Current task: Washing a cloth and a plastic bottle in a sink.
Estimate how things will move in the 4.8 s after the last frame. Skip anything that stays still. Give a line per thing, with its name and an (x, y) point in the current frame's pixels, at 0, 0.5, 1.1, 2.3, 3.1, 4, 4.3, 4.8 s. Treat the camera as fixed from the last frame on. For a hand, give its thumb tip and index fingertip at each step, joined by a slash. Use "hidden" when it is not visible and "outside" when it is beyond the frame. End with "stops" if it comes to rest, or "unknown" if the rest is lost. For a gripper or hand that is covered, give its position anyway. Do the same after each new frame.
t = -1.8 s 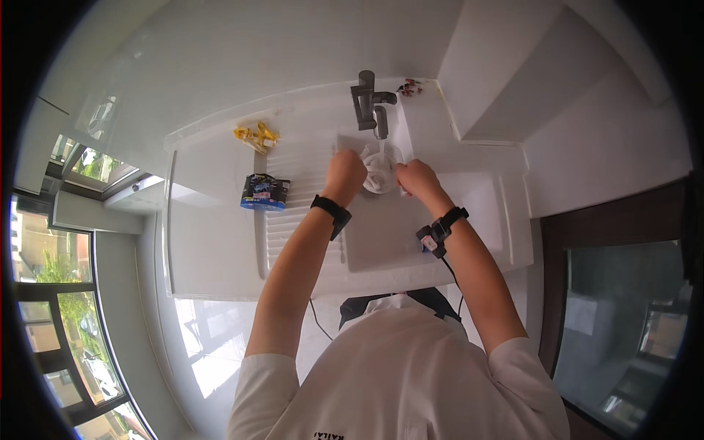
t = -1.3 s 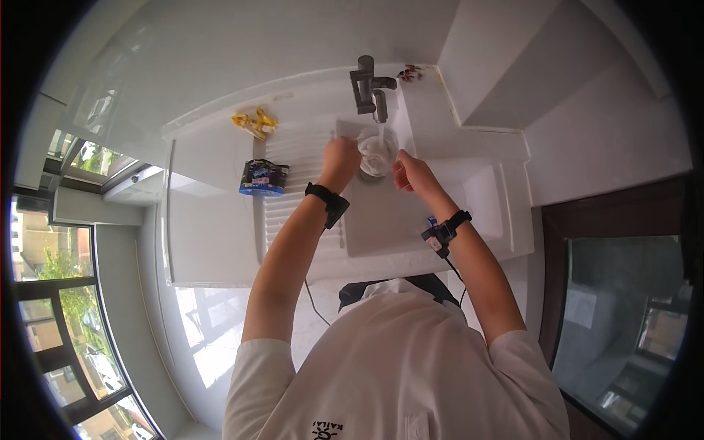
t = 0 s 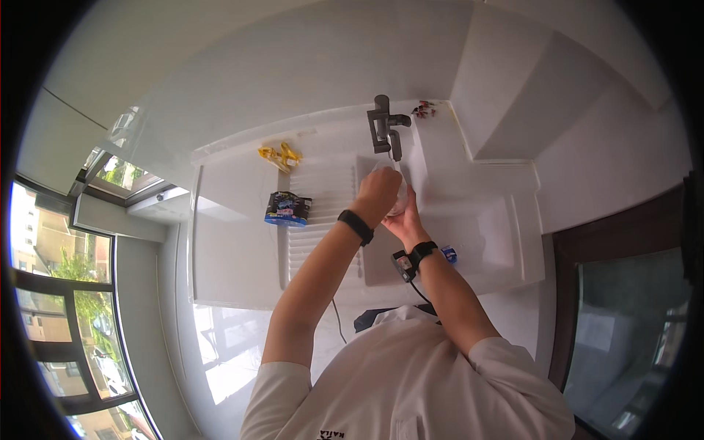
white cloth: (398, 192) (398, 204) (383, 182) (383, 158) (399, 198) (409, 220) (411, 222) (395, 219)
clear plastic container with a bottle neck: (399, 195) (398, 206) (390, 202) (393, 197) (407, 222) (405, 226) stops
left hand: (397, 190)/(394, 185) (394, 200)/(390, 191) (367, 171)/(371, 173) (369, 154)/(372, 150) (394, 201)/(381, 189) (409, 225)/(403, 219) (405, 223)/(402, 220) (416, 249)/(405, 232)
right hand: (411, 185)/(388, 186) (413, 189)/(392, 193) (410, 185)/(390, 187) (412, 186)/(392, 187) (426, 207)/(403, 204) (423, 210)/(400, 206) (419, 207)/(395, 205) (413, 213)/(390, 211)

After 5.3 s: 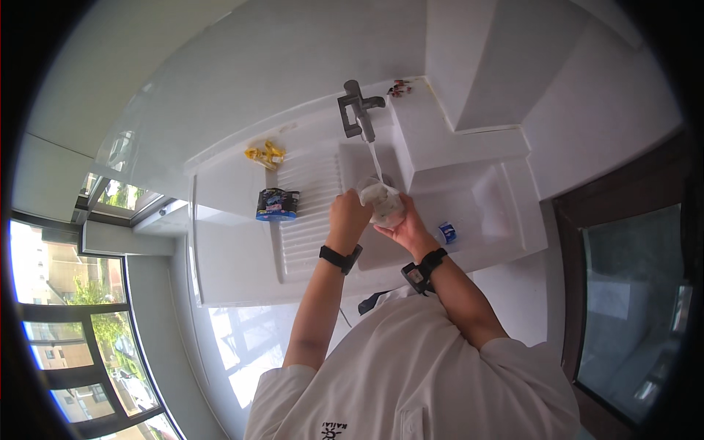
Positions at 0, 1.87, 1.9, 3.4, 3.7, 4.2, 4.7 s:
white cloth: (383, 203) (383, 174) stops
clear plastic container with a bottle neck: (386, 209) (385, 174) (384, 175) (379, 180) (379, 173) (377, 175) (379, 179)
left hand: (374, 199)/(359, 198) (374, 185)/(377, 190) (373, 185)/(376, 190) (374, 193)/(380, 196) (373, 189)/(380, 192) (365, 180)/(366, 179) (369, 179)/(374, 181)
right hand: (404, 191)/(383, 195) (391, 181)/(395, 194) (391, 182)/(393, 196) (394, 186)/(396, 194) (394, 181)/(398, 193) (388, 178)/(393, 186) (390, 177)/(397, 188)

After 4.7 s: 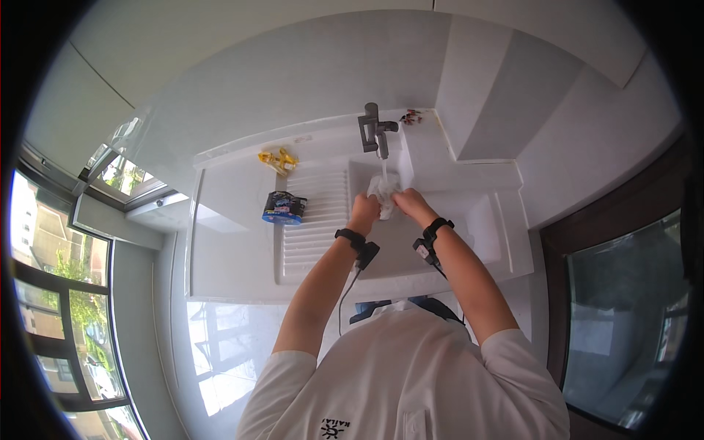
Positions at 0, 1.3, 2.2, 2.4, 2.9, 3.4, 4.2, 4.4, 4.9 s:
white cloth: (383, 194) (391, 203) (403, 225) (403, 222) (408, 230) (420, 235) (411, 232) (410, 232) (416, 244)
clear plastic container with a bottle neck: (383, 197) (392, 206) (403, 229) (402, 224) (406, 230) (418, 233) (408, 231) (407, 230) (413, 240)
blue bottle cap: hidden hidden hidden hidden hidden hidden (438, 266) (438, 268) (442, 280)
left hand: (374, 196)/(377, 199) (372, 214)/(373, 202) (379, 227)/(385, 223) (391, 232)/(380, 208) (417, 258)/(389, 214) (424, 243)/(400, 223) (398, 225)/(399, 218) (394, 224)/(398, 216) (401, 236)/(409, 236)
right hand: (393, 196)/(398, 208) (405, 240)/(417, 208) (391, 258)/(411, 222) (387, 257)/(408, 222) (397, 266)/(424, 237) (408, 269)/(438, 245) (418, 264)/(441, 236) (435, 243)/(436, 235) (426, 239)/(424, 243)

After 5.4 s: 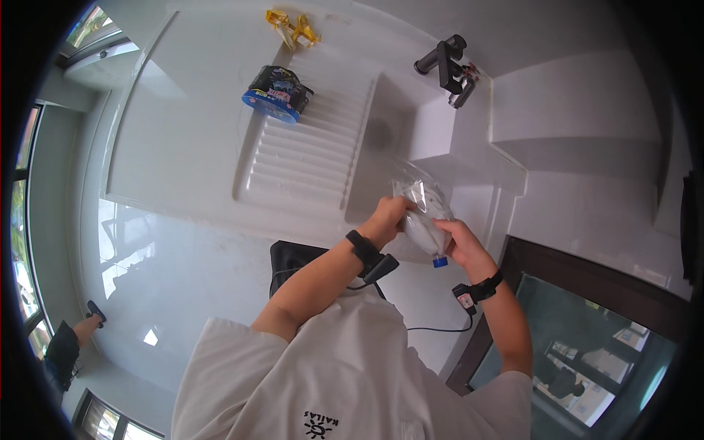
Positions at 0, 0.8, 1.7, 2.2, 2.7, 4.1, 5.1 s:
white cloth: (426, 218) (428, 190) (430, 185) (430, 181) (423, 161) (421, 155) (431, 167)
clear plastic container with a bottle neck: (424, 210) (427, 190) (432, 189) (432, 186) (425, 165) (424, 157) (432, 164)
blue bottle cap: (440, 262) (436, 240) (423, 248) (423, 234) (444, 220) (461, 203) (462, 207)
left hand: (411, 203)/(412, 204) (420, 170)/(424, 172) (439, 203)/(430, 165) (454, 198)/(440, 169) (443, 205)/(428, 144) (444, 162)/(423, 139) (451, 165)/(426, 152)
right hand: (435, 218)/(426, 218) (438, 199)/(429, 194) (424, 223)/(439, 195) (437, 215)/(436, 199) (462, 190)/(438, 187) (467, 196)/(452, 194) (463, 203)/(456, 194)

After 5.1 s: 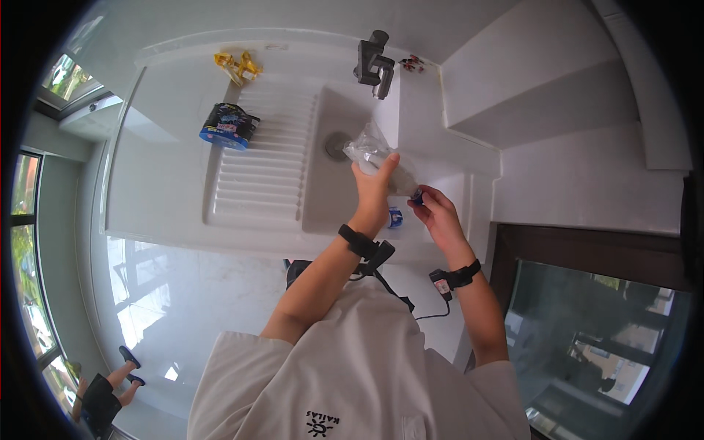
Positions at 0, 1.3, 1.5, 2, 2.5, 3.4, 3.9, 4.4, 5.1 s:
white cloth: (378, 164) (360, 131) (370, 127) (375, 123) (374, 126) (363, 144) (353, 145) (354, 146) (351, 151)
clear plastic container with a bottle neck: (378, 161) (366, 132) (377, 127) (378, 123) (378, 124) (369, 139) (358, 137) stops
blue bottle cap: (418, 197) (433, 150) (435, 144) stops
left hand: (394, 156)/(374, 151) (387, 153)/(351, 123) (391, 150)/(356, 112) (387, 148)/(356, 104) (388, 151)/(361, 104) (356, 125)/(349, 127) (340, 128)/(336, 129) (345, 128)/(346, 125) (357, 129)/(348, 129)
right hand: (425, 194)/(418, 188) (411, 121)/(407, 98) (407, 92)/(390, 71) (387, 109)/(389, 115) (399, 122)/(396, 126) (387, 133)/(386, 142) (384, 133)/(382, 131) (377, 133)/(377, 122) (371, 165)/(357, 149)

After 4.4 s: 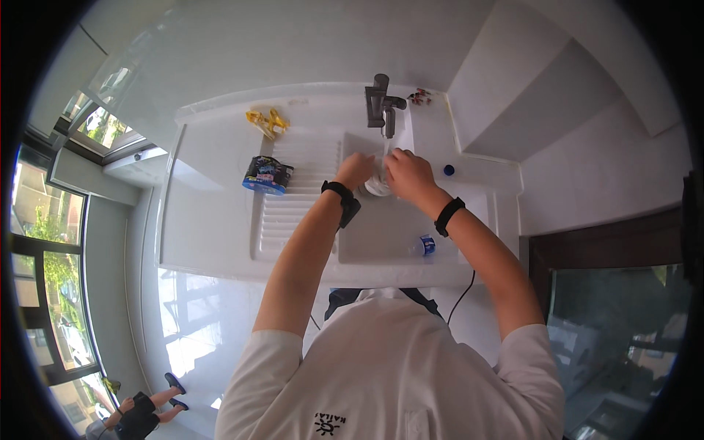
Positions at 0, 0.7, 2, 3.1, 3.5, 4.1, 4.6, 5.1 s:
left hand: (368, 168)/(369, 165) (379, 168)/(372, 169) (367, 167)/(362, 169) (366, 166)/(362, 174) (360, 177)/(355, 179) stops
right hand: (394, 169)/(392, 159) (394, 199)/(381, 186) (378, 199)/(378, 191) (399, 180)/(399, 187) (399, 181)/(398, 188) (400, 173)/(401, 178) stops

